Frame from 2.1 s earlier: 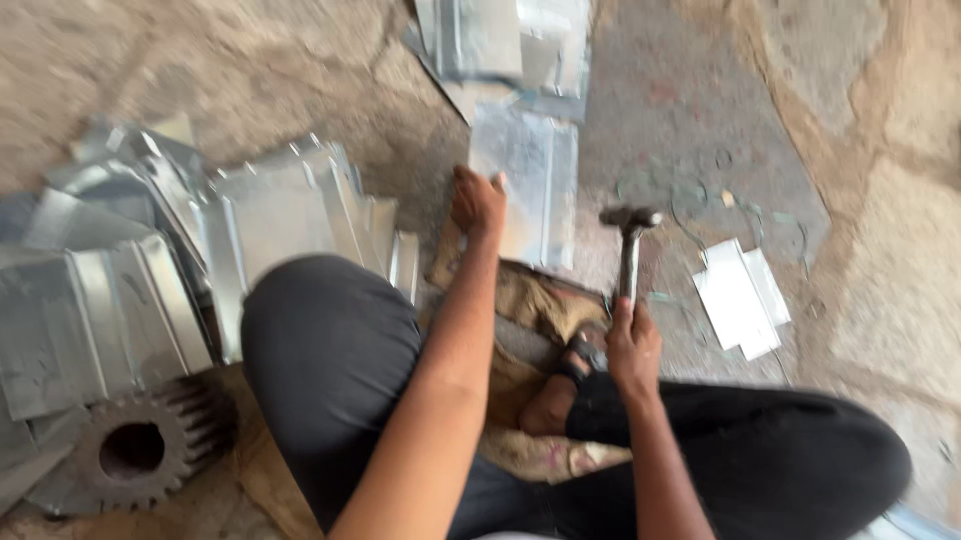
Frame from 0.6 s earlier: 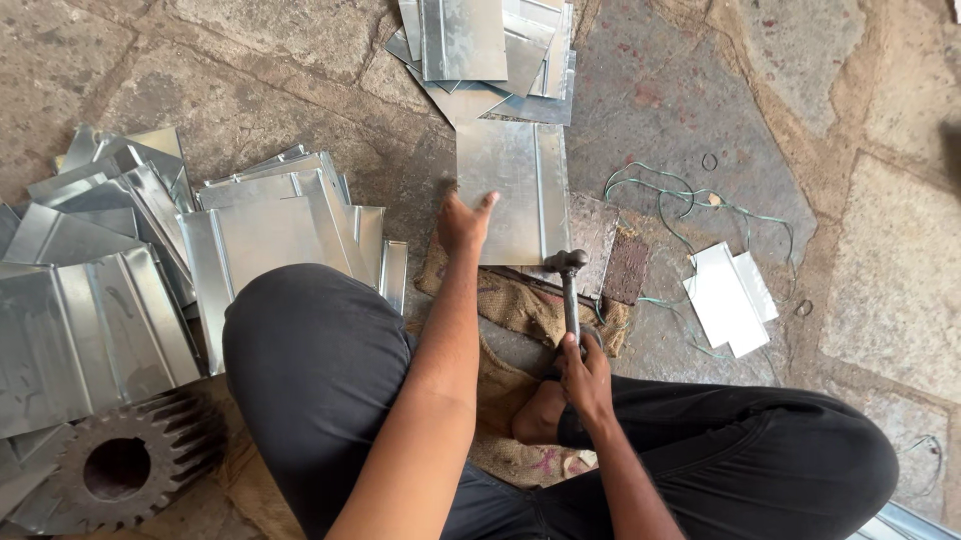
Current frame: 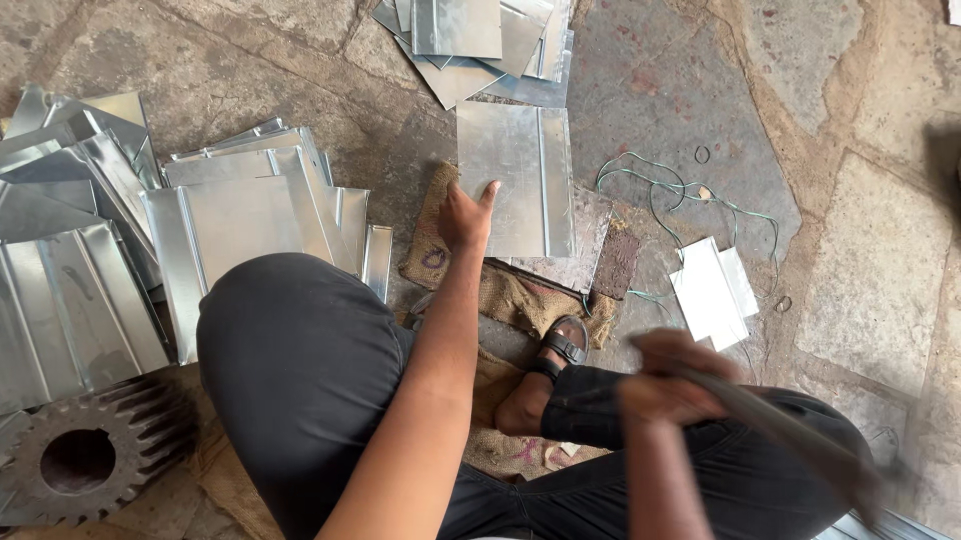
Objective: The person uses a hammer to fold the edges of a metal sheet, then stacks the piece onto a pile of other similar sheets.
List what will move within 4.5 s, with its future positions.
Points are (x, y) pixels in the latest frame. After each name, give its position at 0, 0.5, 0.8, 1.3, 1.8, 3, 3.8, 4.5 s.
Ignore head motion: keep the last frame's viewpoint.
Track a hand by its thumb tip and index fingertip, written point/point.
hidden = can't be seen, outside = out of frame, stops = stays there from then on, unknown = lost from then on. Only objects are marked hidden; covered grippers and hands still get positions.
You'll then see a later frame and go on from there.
metal hammer: (788, 432) (889, 363) (568, 283) (883, 424) (867, 285) (649, 219) (824, 244) (697, 264)
left hand: (501, 186)/(455, 189) (499, 184)/(461, 192) (502, 187)/(466, 199) (501, 189)/(460, 196) (501, 190)/(466, 202) stops
right hand: (655, 346)/(645, 328) (804, 382)/(768, 354) (593, 324)/(590, 335) (767, 383)/(725, 335) (771, 357)/(727, 343) (641, 307)/(621, 329) (720, 324)/(684, 332) (644, 327)/(617, 336)

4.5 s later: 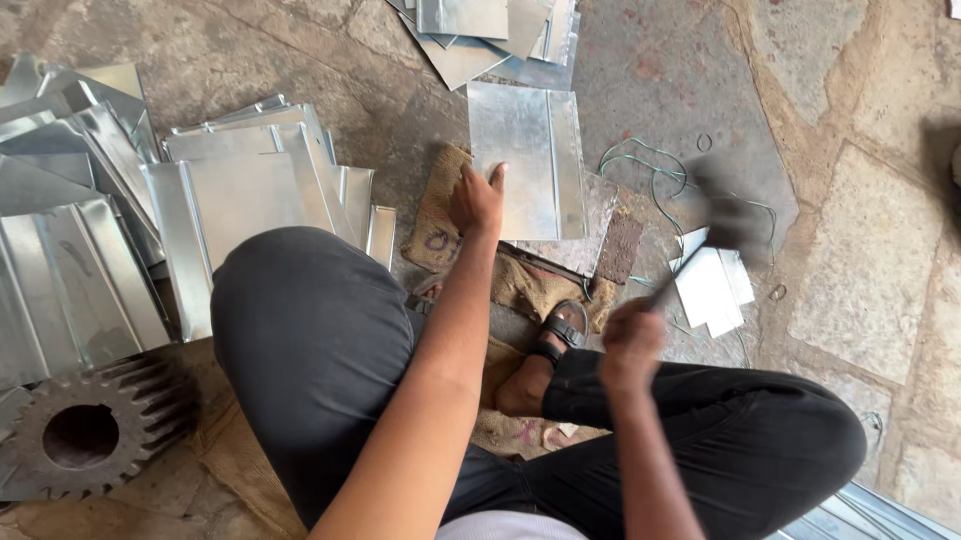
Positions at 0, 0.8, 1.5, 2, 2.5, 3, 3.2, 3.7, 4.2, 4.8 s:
metal hammer: (698, 252) (606, 254) (688, 219) (593, 272) (592, 259) (744, 254) (591, 250) (691, 248) (666, 236) (689, 244)
ribbed galvanized metal sheet: (526, 162) (524, 173) (527, 157) (526, 170) (528, 155) (546, 168) (543, 172) (541, 173) (524, 172) (531, 212)
left hand: (503, 169)/(473, 181) (501, 167)/(472, 179) (502, 167)/(475, 182) (501, 163)/(475, 177) (507, 167)/(465, 168) (529, 176)/(485, 180) (527, 173)/(482, 175) (523, 179)/(480, 181) (507, 170)/(467, 134) (598, 244)/(578, 193)
right hand: (644, 313)/(617, 321) (612, 307)/(600, 324) (666, 318)/(637, 341) (600, 329)/(585, 351) (590, 319)/(574, 339) (670, 305)/(642, 313) (607, 302)/(596, 323) (648, 303)/(625, 320) (664, 296)/(636, 309) (685, 293)/(652, 305)

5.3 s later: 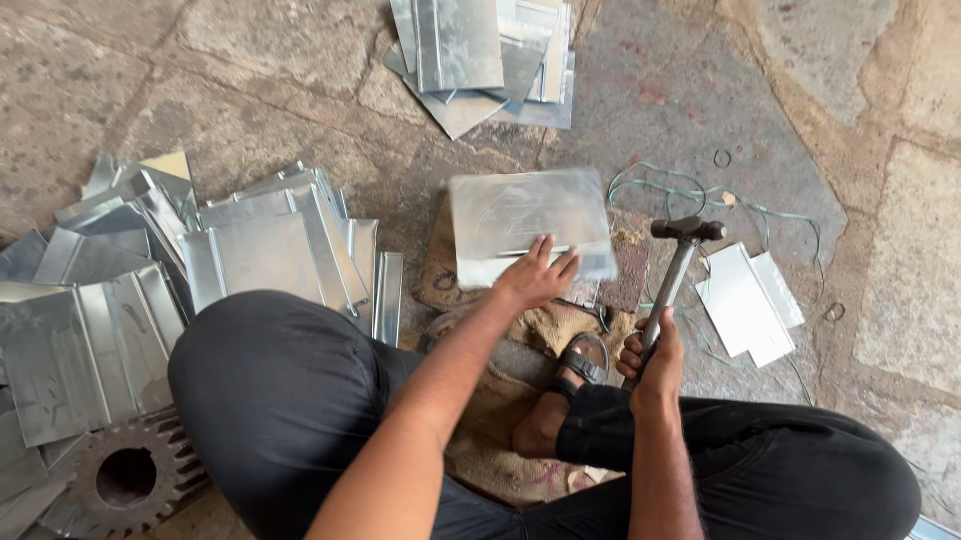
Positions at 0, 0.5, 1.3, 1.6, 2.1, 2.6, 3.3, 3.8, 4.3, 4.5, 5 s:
metal hammer: (677, 264) (628, 258) (630, 258) (596, 266) (572, 267) (587, 302) (555, 287) (750, 323) (783, 266) (673, 267) (774, 283)
ribbed galvanized metal sheet: (532, 226) (515, 208) (529, 198) (536, 198) (534, 193) (541, 194) stops
left hand: (555, 267)/(580, 250) (482, 222)/(454, 215) (489, 184)/(475, 179) (496, 184)/(477, 175) (497, 183)/(483, 181) stops
right hand: (673, 313)/(644, 328) (621, 313)/(606, 331) (598, 313)/(594, 328) (562, 324)/(568, 324) (570, 322)/(563, 349) (582, 353)/(582, 372) (575, 335)/(571, 357) (641, 325)/(630, 313) (700, 307)/(668, 302) (582, 310)/(580, 327) (676, 322)/(648, 310)

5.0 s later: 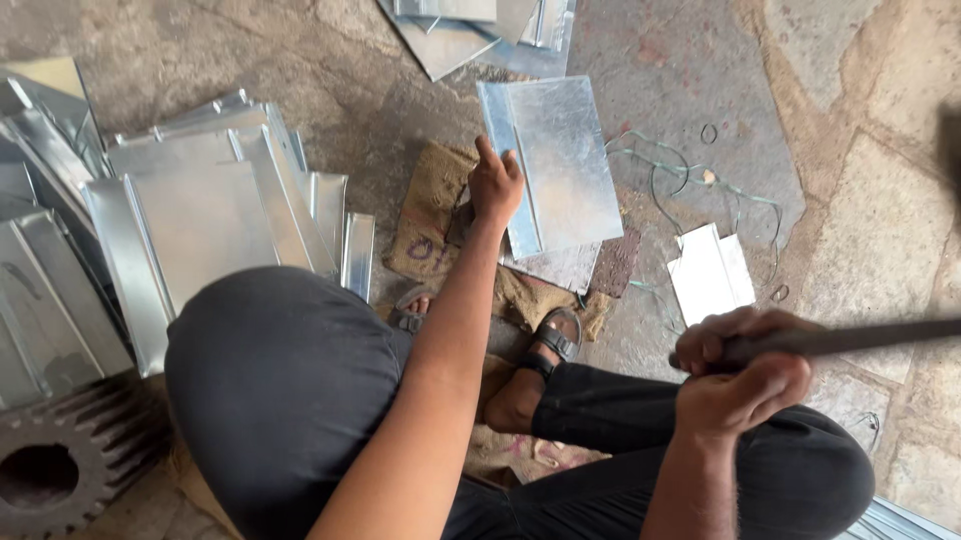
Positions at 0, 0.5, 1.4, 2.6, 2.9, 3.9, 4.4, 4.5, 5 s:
metal hammer: (886, 336) (714, 213) (698, 285) (698, 295) (671, 250) (691, 235) (678, 247) (630, 265) (606, 283)
ribbed galvanized metal sheet: (550, 166) (549, 158) (548, 153) (546, 153) (547, 145) (547, 150) (543, 157) (539, 153) (520, 142)
left hand: (507, 152)/(486, 140) (506, 147)/(483, 133) (505, 148)/(487, 136) (503, 147)/(487, 139) (502, 146)/(483, 135) (505, 148)/(480, 134) (498, 148)/(481, 140) (495, 146)/(479, 137) (478, 135)/(456, 119)
right hand: (762, 362)/(716, 337) (674, 313)/(647, 333) (638, 330)/(623, 330) (634, 338)/(611, 346) (644, 340)/(628, 347) (642, 317)/(623, 326) (634, 323)/(619, 326) (607, 325)/(597, 323) (594, 328)/(580, 344)

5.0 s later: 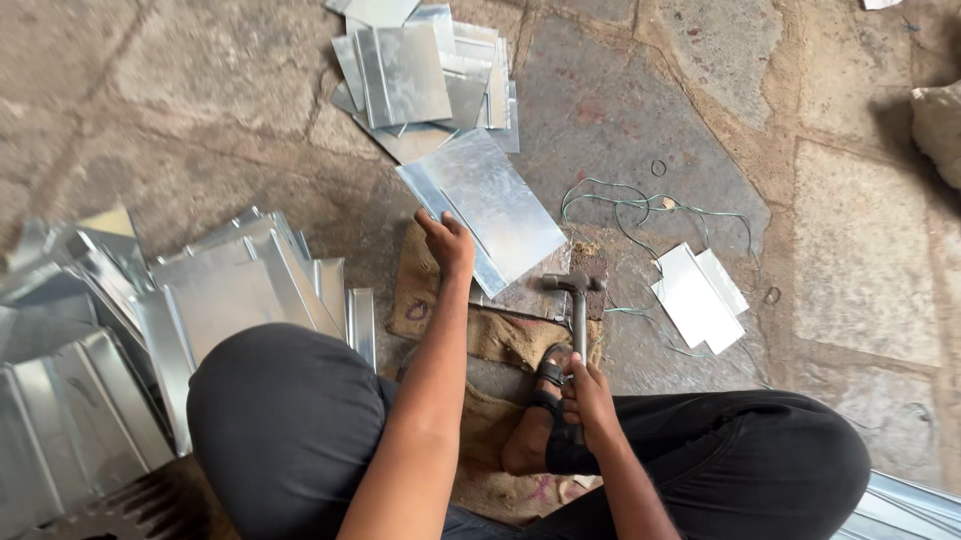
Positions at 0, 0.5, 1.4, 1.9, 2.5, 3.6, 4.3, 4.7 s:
metal hammer: (580, 314) (623, 327) (567, 303) (576, 290) (564, 302) (813, 339) (591, 276) (739, 243)
ribbed galvanized metal sheet: (482, 210) (518, 230) (515, 235) (502, 234) (488, 235) (480, 231) stops
left hand: (446, 211)/(426, 203) (528, 250)/(557, 236) (500, 247)/(430, 207) (467, 237)/(430, 239) (449, 238)/(419, 235) (444, 227)/(407, 238) (440, 226)/(403, 240) (436, 223)/(399, 238)
right hand: (578, 357)/(569, 375) (620, 345)/(597, 361) (550, 352)/(562, 357) (576, 340)/(565, 359) (573, 346)/(562, 361) (689, 355)/(652, 335) (606, 309)/(596, 320) (654, 310)/(634, 318)

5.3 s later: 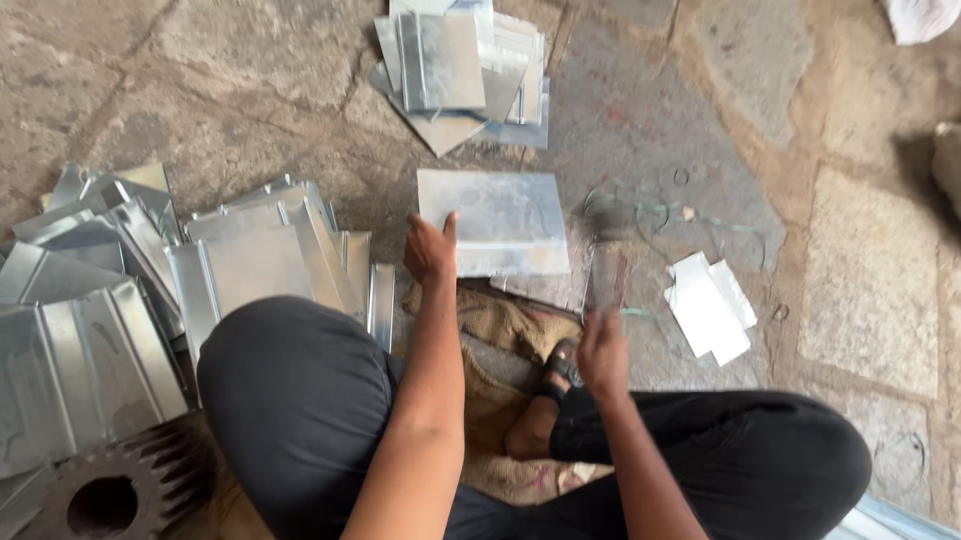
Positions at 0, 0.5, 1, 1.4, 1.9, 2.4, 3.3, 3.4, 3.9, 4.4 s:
metal hammer: (607, 262) (604, 257) (585, 269) (602, 282) (588, 270) (585, 268) (635, 262) (802, 257) (551, 289) (793, 341)
ribbed galvanized metal sheet: (491, 224) (490, 218) (491, 227) (505, 219) (550, 212) (546, 219) (513, 223) (516, 219) (502, 213) (502, 212)
left hand: (456, 217)/(420, 229) (454, 213)/(420, 226) (452, 212)/(422, 227) (456, 222)/(435, 223) (505, 205)/(462, 175) (507, 213)/(480, 195) (508, 229)/(461, 232) (510, 229)/(460, 233) (499, 222)/(452, 227) (494, 228)/(451, 234)
right hand: (596, 311)/(593, 317) (597, 300)/(591, 310) (590, 310)/(592, 318) (602, 324)/(595, 338) (599, 316)/(589, 338) (588, 309)/(584, 339) (619, 336)/(612, 339) (702, 351)/(678, 335) (561, 342)/(570, 342) (650, 324)/(627, 323)

